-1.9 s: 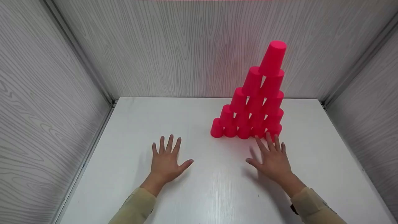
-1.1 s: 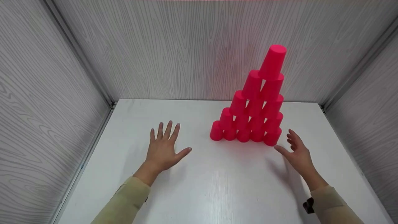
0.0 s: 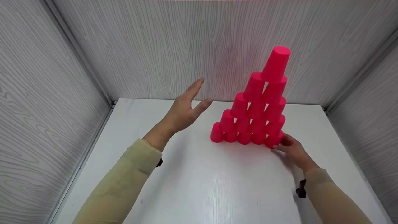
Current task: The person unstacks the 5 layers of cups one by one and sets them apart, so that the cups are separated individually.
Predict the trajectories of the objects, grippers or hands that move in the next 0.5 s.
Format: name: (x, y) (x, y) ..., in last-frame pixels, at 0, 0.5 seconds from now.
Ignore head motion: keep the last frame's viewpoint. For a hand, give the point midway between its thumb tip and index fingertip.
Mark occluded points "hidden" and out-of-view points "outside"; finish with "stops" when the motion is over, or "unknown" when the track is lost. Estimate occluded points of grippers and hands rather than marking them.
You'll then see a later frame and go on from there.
left hand: (205, 87) (230, 73)

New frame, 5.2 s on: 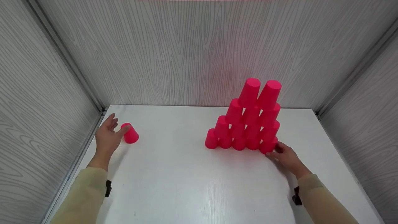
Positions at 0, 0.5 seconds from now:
left hand: (120, 116) (158, 93)

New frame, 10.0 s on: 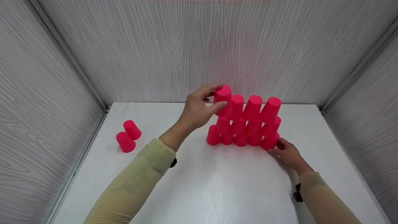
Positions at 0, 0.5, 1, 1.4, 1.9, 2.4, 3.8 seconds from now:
pink plastic cup: (223, 100) (170, 120) (126, 142) (119, 154) (118, 157) (117, 157) (123, 160)
left hand: (221, 92) (164, 113) (120, 134) (113, 145) (111, 148) (112, 149) (131, 125)

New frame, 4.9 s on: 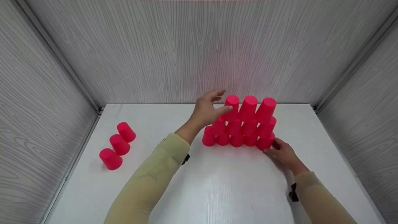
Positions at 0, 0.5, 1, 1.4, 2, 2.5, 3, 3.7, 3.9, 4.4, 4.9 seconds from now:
pink plastic cup: (231, 108) (231, 108) (222, 106) (187, 103) (147, 118) (141, 128) (141, 130) stops
left hand: (226, 96) (230, 98) (220, 96) (183, 94) (142, 110) (136, 120) (136, 122) (137, 124) (137, 124) (137, 123) (143, 112)

